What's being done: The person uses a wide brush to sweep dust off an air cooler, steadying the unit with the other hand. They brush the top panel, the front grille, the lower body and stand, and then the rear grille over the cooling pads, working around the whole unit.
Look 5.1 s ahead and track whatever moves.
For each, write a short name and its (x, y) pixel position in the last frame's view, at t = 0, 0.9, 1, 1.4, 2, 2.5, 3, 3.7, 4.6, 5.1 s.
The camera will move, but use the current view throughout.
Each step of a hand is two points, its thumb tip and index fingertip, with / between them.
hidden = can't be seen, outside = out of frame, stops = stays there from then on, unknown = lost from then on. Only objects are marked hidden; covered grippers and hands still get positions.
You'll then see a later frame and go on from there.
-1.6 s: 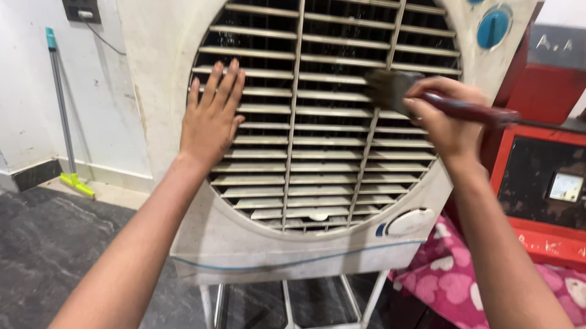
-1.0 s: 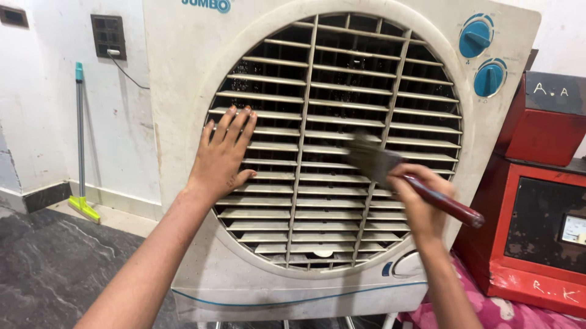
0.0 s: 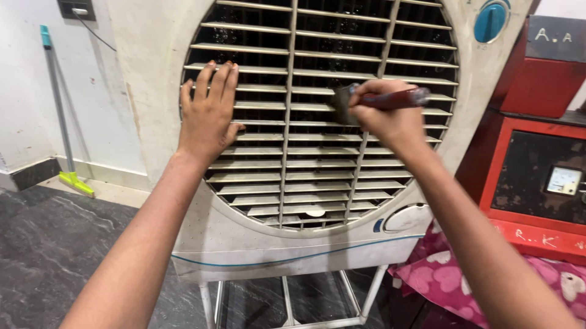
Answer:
wide paintbrush with red handle: (368, 100) (444, 126) (406, 133) (454, 130) (379, 166) (340, 174) (368, 161) (317, 172) (295, 165) (290, 137)
left hand: (242, 127)/(234, 67) (241, 127)/(235, 67) (239, 127)/(232, 69) (252, 135)/(232, 77) (267, 158)/(250, 107) (243, 154)/(249, 108) (238, 153)/(247, 108) stops
right hand: (354, 106)/(352, 103) (425, 122)/(429, 123) (399, 131)/(401, 129) (432, 129)/(432, 125) (373, 166)/(375, 160) (335, 171)/(333, 167) (357, 154)/(358, 149) (305, 170)/(307, 165) (296, 149)/(296, 148) (290, 124)/(288, 121)

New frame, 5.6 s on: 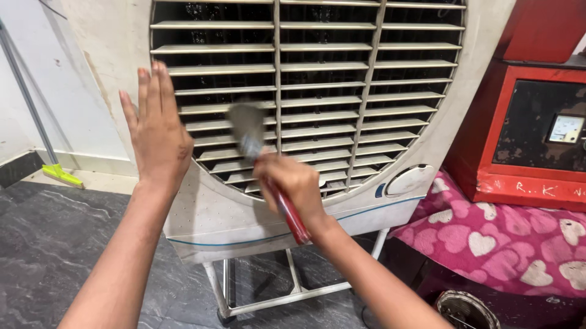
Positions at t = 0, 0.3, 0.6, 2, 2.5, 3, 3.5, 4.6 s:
wide paintbrush with red handle: (266, 171) (249, 156) (241, 185) (278, 101) (304, 117) (291, 149) (266, 161) (276, 173)
left hand: (169, 123)/(158, 65) (153, 120)/(160, 70) (151, 119)/(161, 69) (151, 117)/(168, 74) (146, 115)/(167, 70) (150, 117)/(168, 72) (151, 121)/(167, 74) (211, 135)/(204, 102)
right hand: (261, 174)/(258, 177) (249, 159)/(246, 160) (243, 186)/(233, 185) (269, 100)/(266, 99) (298, 118)/(297, 115) (280, 146)/(277, 143) (258, 156)/(257, 152) (273, 176)/(269, 169)

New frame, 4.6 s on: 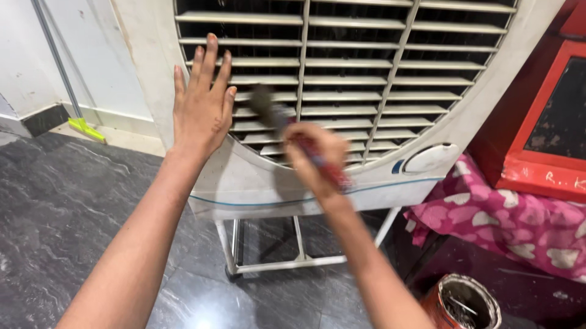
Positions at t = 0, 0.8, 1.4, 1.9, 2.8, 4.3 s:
wide paintbrush with red handle: (295, 133) (279, 156) (392, 148) (373, 160) (332, 172) (364, 168)
left hand: (231, 90)/(226, 54) (232, 100)/(229, 56) (240, 103)/(229, 58) (241, 104)/(229, 60) (245, 104)/(231, 58) (251, 137)/(219, 66)
right hand: (291, 137)/(287, 129) (264, 147)/(263, 142) (382, 146)/(383, 142) (368, 152)/(369, 149) (319, 168)/(318, 167) (355, 170)/(361, 164)

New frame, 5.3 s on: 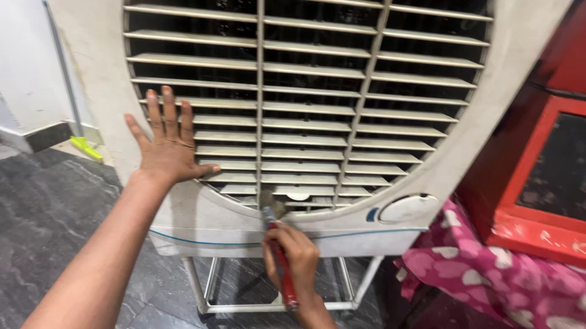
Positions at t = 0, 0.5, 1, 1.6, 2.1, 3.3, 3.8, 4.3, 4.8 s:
wide paintbrush with red handle: (276, 239) (332, 226) (416, 123) (404, 183) (365, 189) (442, 192) (399, 217) (375, 222) (347, 232)
left hand: (224, 172)/(186, 90) (218, 184)/(192, 103) (220, 182)/(191, 99) (218, 186)/(190, 113) (219, 186)/(193, 102) (212, 194)/(192, 116) (212, 194)/(192, 119) (214, 190)/(192, 115) (214, 188)/(192, 119)
right hand: (272, 240)/(273, 235) (323, 225)/(325, 224) (390, 121)/(387, 126) (396, 188)/(397, 184) (356, 181)/(362, 178) (422, 189)/(425, 187) (386, 208)/(390, 207) (369, 214)/(370, 212) (338, 227)/(340, 224)

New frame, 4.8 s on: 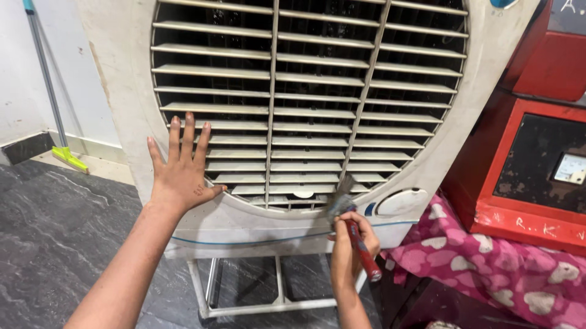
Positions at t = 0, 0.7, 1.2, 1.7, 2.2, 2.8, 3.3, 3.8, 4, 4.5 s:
wide paintbrush with red handle: (351, 225) (494, 155) (391, 245) (399, 247) (407, 249) (380, 219) (375, 232) (350, 195) (335, 230) (272, 180)
left hand: (224, 190)/(204, 124) (237, 183)/(211, 111) (296, 191)/(294, 141) (314, 194)/(306, 144) (315, 205)/(311, 156) (308, 210)/(306, 158) (305, 257)/(301, 210) (254, 164)/(245, 120) (247, 156)/(245, 128) (208, 122)/(187, 159)
right hand: (342, 220)/(343, 218) (477, 154)/(478, 154) (390, 239)/(385, 237) unknown

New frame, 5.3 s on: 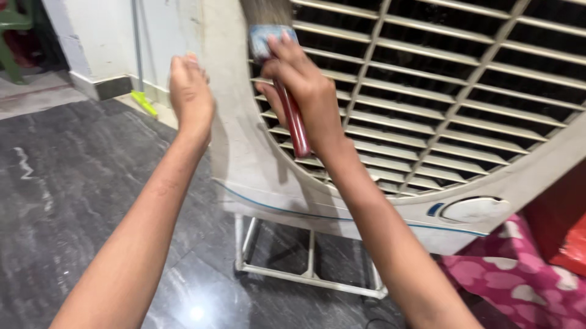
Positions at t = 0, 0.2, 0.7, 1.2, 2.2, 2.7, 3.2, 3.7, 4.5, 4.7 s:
wide paintbrush with red handle: (280, 73) (263, 149) (239, 66) outside outside (219, 78) (215, 198) (227, 143) (244, 181) (253, 153)
left hand: (192, 38)/(201, 64) (200, 63)/(213, 67) (228, 91)/(201, 54) (249, 102)/(198, 54) (215, 63)/(212, 60) (214, 44)/(237, 60) (216, 165)/(232, 176) (217, 118)/(238, 124) (238, 154)/(257, 162) (244, 132)/(264, 140)
right hand: (262, 90)/(272, 77) (253, 159)/(254, 152) unknown

